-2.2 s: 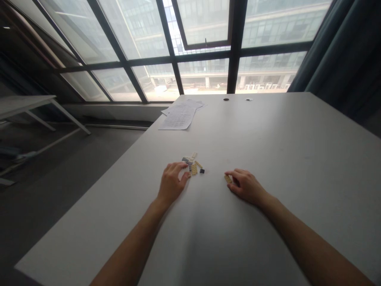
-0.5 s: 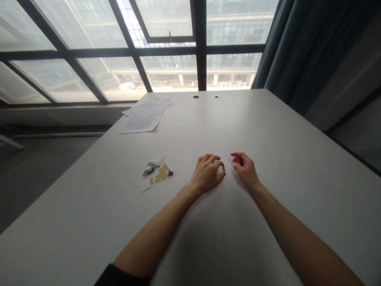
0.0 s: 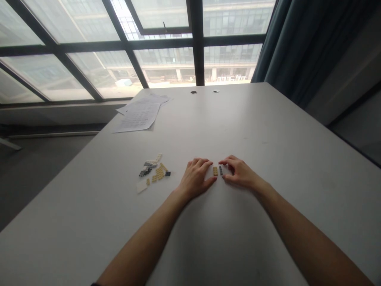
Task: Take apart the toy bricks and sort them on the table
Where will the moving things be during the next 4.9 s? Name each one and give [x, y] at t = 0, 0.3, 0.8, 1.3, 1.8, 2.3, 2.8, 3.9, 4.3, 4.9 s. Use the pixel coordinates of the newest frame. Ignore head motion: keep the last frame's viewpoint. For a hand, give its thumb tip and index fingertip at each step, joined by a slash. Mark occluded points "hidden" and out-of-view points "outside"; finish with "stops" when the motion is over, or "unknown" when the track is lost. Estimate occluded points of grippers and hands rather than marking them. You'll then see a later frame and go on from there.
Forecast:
large tan plate: [160, 172] [160, 172] [160, 172] [160, 172] [160, 172] [160, 172] hidden hidden [158, 167] [200, 187]
left hand: [216, 177]/[215, 163] [215, 175]/[215, 168] [213, 174]/[213, 168] [213, 173]/[213, 166] [214, 173]/[213, 165] [214, 174]/[213, 162] [183, 169]/[182, 160] [164, 174]/[162, 165] [163, 171]/[160, 161] [200, 195]/[199, 178]
right hand: [226, 175]/[218, 165] [221, 174]/[222, 168] [218, 178]/[222, 176] [218, 175]/[215, 167] [217, 173]/[216, 166] [217, 174]/[216, 163] [219, 172]/[218, 162] [220, 171]/[218, 162] [220, 171]/[218, 161] [205, 194]/[202, 180]

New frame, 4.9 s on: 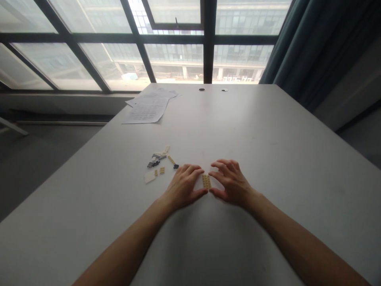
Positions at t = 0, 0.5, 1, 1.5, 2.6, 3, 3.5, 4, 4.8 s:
large tan plate: [206, 182] [206, 180] [206, 180] [208, 174] [213, 165] stops
left hand: [207, 189]/[206, 173] [209, 189]/[206, 175] [210, 186]/[208, 175] [211, 181]/[210, 170] [216, 172]/[216, 161] [216, 172]/[216, 161] [216, 172]/[216, 162] [193, 158]/[192, 148] [168, 158]/[172, 160]
right hand: [211, 189]/[209, 175] [212, 188]/[209, 176] [226, 164]/[225, 159] [221, 170]/[222, 160] [221, 169]/[221, 162] [221, 168]/[222, 161] [221, 168]/[222, 161] [222, 168]/[223, 158] [224, 164]/[225, 158]

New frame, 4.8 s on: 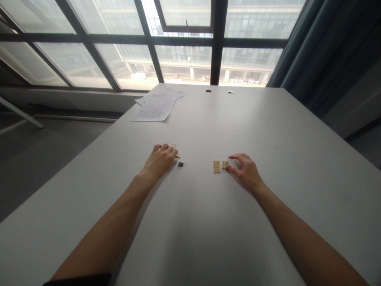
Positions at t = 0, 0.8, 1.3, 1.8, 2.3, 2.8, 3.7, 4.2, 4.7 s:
large tan plate: [217, 166] [217, 166] [216, 163] [209, 169] stops
long thin tan brick: [177, 156] [216, 177] [225, 181] [223, 190] [219, 187] [213, 174] [213, 171] stops
left hand: [173, 156]/[176, 158] [216, 167]/[210, 169] [217, 182]/[223, 171] [209, 189]/[215, 178] [208, 190]/[214, 181] [208, 190]/[216, 181] [205, 185]/[210, 179] unknown
right hand: [228, 165]/[229, 159] [216, 183]/[219, 176] [229, 187]/[229, 183] [229, 183]/[222, 183] [218, 191]/[223, 186] [215, 179]/[217, 181] [213, 181]/[209, 178] [214, 179]/[213, 179] [216, 178]/[213, 175]

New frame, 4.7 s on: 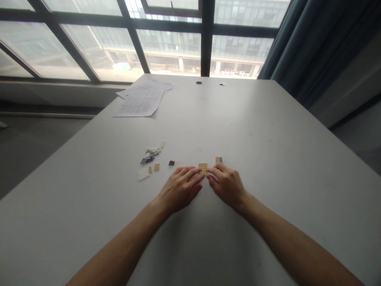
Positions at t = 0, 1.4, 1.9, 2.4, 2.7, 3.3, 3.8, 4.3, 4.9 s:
large tan plate: [202, 168] [208, 158] stops
long thin tan brick: [207, 168] [212, 159] stops
small square tan brick: [157, 167] [157, 167] [157, 167] [157, 167] [157, 167] [157, 167] [157, 167] [165, 168] [201, 180]
left hand: [201, 185]/[206, 176] [215, 180]/[215, 167] [203, 167]/[203, 157] [204, 165]/[204, 159] [204, 165]/[204, 160] [204, 165]/[203, 157] [156, 170]/[156, 161] [167, 169]/[168, 167] [161, 173]/[159, 164]
right hand: [210, 175]/[206, 173] [224, 160]/[221, 160] [210, 167]/[212, 151] [209, 166]/[210, 155] [209, 166]/[209, 155] [210, 165]/[212, 151] [213, 161]/[214, 151] [215, 160]/[216, 151] [216, 158]/[216, 151]

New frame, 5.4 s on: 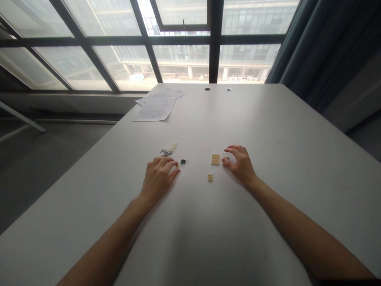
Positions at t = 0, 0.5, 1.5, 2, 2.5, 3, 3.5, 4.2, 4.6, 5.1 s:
small square tan brick: [210, 178] [211, 177] [209, 178] [212, 180] [211, 180] [211, 179] [211, 179] [211, 178] [211, 176] [216, 169]
small narrow tan brick: hidden [207, 177] [207, 177] [207, 177] [207, 177] [207, 177] [207, 177] [208, 177] [208, 175] [213, 168]
left hand: [180, 170]/[179, 167] [208, 181]/[208, 174] [206, 180]/[207, 175] [204, 180]/[206, 183] [204, 180]/[206, 182] [205, 178]/[207, 175] [206, 179]/[207, 175] [206, 182]/[209, 175] [210, 188]/[213, 183] [213, 185]/[218, 174]
right hand: [224, 158]/[224, 152] [212, 182]/[208, 175] [211, 181]/[209, 177] [216, 181]/[213, 183] [216, 178]/[213, 179] [214, 179]/[211, 177] [213, 181]/[210, 178] [213, 180]/[211, 176] [214, 181]/[212, 184] [219, 174]/[216, 176]

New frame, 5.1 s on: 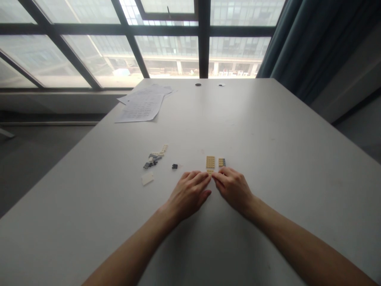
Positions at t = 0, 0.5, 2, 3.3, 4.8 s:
small black brick: [175, 166] [175, 166] hidden [208, 181] [199, 162]
left hand: [209, 190]/[214, 178] [209, 191]/[212, 179] [192, 177]/[194, 168] [205, 184]/[206, 180] [200, 164]/[196, 161]

